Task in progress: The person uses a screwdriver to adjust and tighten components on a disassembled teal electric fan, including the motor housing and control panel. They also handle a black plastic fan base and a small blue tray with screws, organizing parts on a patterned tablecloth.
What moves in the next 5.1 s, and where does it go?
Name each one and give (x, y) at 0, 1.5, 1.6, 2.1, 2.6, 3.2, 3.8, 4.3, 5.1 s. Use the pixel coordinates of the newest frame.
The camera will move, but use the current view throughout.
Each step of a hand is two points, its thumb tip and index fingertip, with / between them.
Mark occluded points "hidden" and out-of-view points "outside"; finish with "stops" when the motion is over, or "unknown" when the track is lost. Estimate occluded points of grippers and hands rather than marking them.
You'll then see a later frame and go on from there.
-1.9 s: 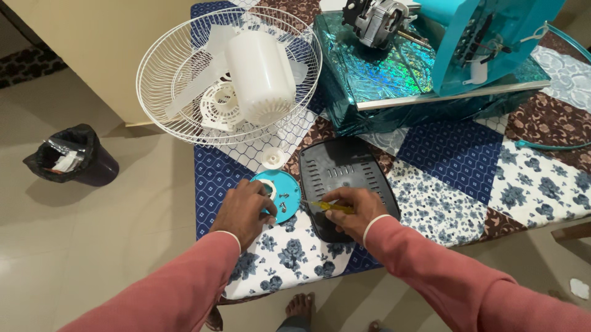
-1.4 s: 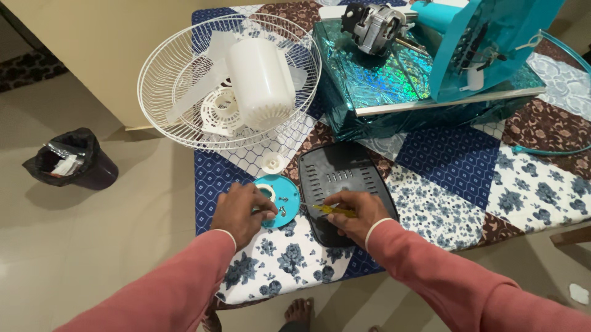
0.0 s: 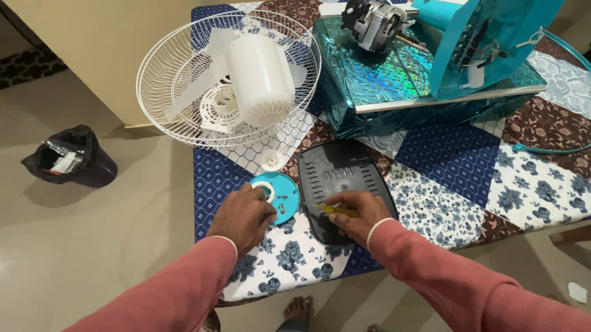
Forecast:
yellow-handled screwdriver: (329, 209) (335, 215) (335, 217) (339, 215) (338, 212) (339, 214) (315, 197) (322, 195) (326, 188)
left hand: (275, 220)/(272, 218) (276, 215)/(272, 215) (277, 216)/(272, 214) (273, 206)/(272, 204) (272, 208)/(272, 209) (269, 196)/(270, 193) (278, 207)/(281, 198) (282, 202)/(280, 198) (286, 195)/(284, 189)
right hand: (333, 217)/(327, 203) (339, 223)/(333, 209) (340, 225)/(334, 210) (344, 223)/(337, 209) (343, 220)/(337, 205) (343, 222)/(338, 206) (317, 205)/(314, 195) (325, 203)/(322, 192) (327, 196)/(324, 185)

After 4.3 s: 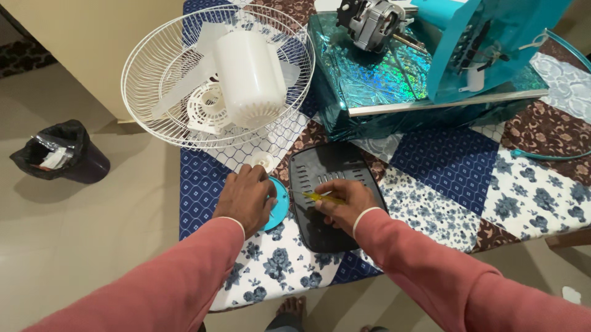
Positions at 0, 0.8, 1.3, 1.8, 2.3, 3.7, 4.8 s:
yellow-handled screwdriver: (316, 196) (319, 190) (340, 176) (405, 172) (419, 183) (320, 189) (425, 127)
left hand: (274, 203)/(273, 199) (278, 196)/(276, 190) (303, 181)/(296, 175) (364, 165)/(350, 182) (337, 191)/(331, 193) (251, 188)/(249, 187) (368, 120)/(356, 113)
right hand: (318, 204)/(316, 193) (320, 198)/(318, 187) (344, 187)/(340, 171) (413, 185)/(403, 169) (424, 193)/(415, 179) (324, 197)/(321, 185) (435, 130)/(423, 125)

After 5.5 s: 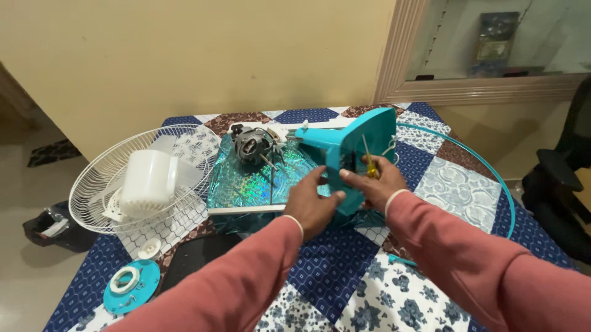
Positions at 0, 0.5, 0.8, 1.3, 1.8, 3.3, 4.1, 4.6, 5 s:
yellow-handled screwdriver: (370, 164) (360, 162) (374, 159) (365, 182) (322, 181) (297, 174) (297, 171) (314, 185) (328, 179)
teal fan stand with base: (356, 152) (360, 144) (368, 141) (353, 135) (380, 150) stops
metal fan motor: (254, 146) (254, 146) (254, 146) (250, 145) (251, 152) (240, 155) (243, 143) (258, 148) (268, 155)
left hand: (341, 196)/(326, 168) (336, 212)/(330, 187) (294, 195)/(291, 189) (272, 165)/(282, 171) (248, 184)/(259, 191) (253, 145)/(251, 162) (254, 160)/(255, 149) (254, 171)/(264, 137) (259, 179)/(279, 150)
right hand: (344, 175)/(360, 163) (341, 171)/(351, 164) (355, 166)/(363, 160) (344, 183)/(362, 172) (304, 186)/(311, 181) (276, 179)/(282, 183) (275, 183)/(285, 173) (292, 195)/(296, 190) (304, 185)/(308, 180)

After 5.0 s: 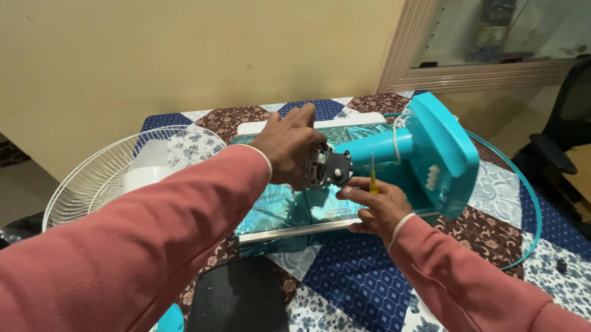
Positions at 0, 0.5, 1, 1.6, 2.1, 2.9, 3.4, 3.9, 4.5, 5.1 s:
yellow-handled screwdriver: (373, 183) (375, 202) (363, 217) (484, 178) (483, 163) (483, 129) (426, 157) (469, 181) (497, 192) (524, 190)
teal fan stand with base: (423, 149) (423, 149) (423, 149) (431, 142) (428, 131) (418, 116) (375, 113) (421, 124) (450, 150) (455, 153)
metal fan motor: (321, 166) (326, 197) (313, 206) (303, 194) (281, 155) (278, 184) (258, 181) (284, 182) (305, 179) (308, 171)
left hand: (299, 191)/(317, 153) (310, 203)/(316, 181) (297, 211)/(316, 190) (289, 221)/(303, 168) (287, 152)/(278, 163) (276, 171)/(278, 181) (252, 168)/(253, 181) (283, 174)/(278, 186) (308, 174)/(303, 182) (323, 177)/(310, 173)
right hand: (348, 192)/(345, 184) (352, 219)/(348, 203) (338, 227)/(335, 222) (444, 168)/(469, 172) (445, 163)/(466, 165) (449, 146)/(454, 133) (398, 166)/(406, 149) (436, 186)/(449, 171) (463, 199)/(475, 205) (499, 197)/(519, 189)

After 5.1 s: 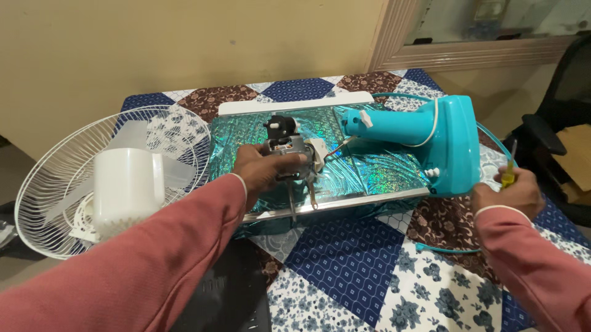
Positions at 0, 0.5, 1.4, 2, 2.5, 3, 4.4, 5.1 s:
yellow-handled screwdriver: (509, 173) (413, 143) (361, 161) (358, 139) (354, 157) (389, 163) (381, 163) (388, 160)
metal fan motor: (287, 153) (321, 149) (313, 176) (308, 159) (313, 160) (314, 174) (348, 147) (355, 141)
left hand: (301, 160)/(291, 156) (306, 182)/(318, 123) (259, 176)/(243, 121) (303, 135)/(317, 158) (307, 138)/(318, 154) (323, 144)/(327, 160) (350, 107)/(340, 130) (374, 105)/(355, 126)
right hand: (483, 181)/(503, 172) (373, 155)/(374, 142) (318, 174)/(341, 173) (315, 155)/(341, 154) (312, 182)/(341, 152) (366, 175)/(368, 165) (380, 151)/(363, 156) (386, 147)/(374, 146)

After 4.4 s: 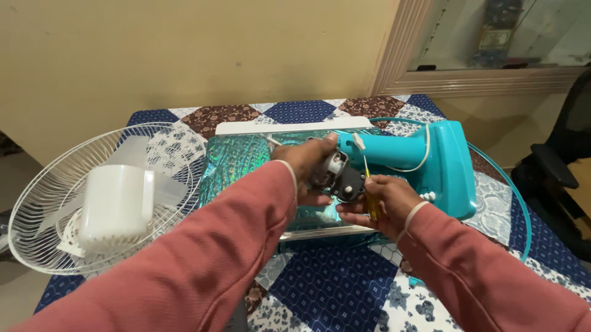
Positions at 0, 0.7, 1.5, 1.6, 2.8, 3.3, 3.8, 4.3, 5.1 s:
yellow-handled screwdriver: (369, 191) (377, 187) (392, 188) (392, 189) (393, 187) (392, 184) (398, 184) (398, 184) (390, 177)
metal fan motor: (334, 173) (344, 167) (336, 164) (337, 164) (339, 167) (341, 168) (343, 166) stops
left hand: (336, 134)/(328, 155) (363, 133)/(346, 151) (364, 152)/(336, 158) (362, 153)/(327, 158) (363, 155)/(321, 157) (367, 158)/(336, 165) (367, 158)/(348, 163) (368, 158)/(337, 162) (363, 156)/(332, 158)
right hand: (369, 178)/(353, 182) (375, 174)/(364, 173) (399, 192)/(398, 203) (400, 190)/(398, 206) (396, 180)/(393, 200) (386, 178)/(394, 188) (394, 177)/(397, 194) (393, 179)/(399, 191) (382, 177)/(396, 184)

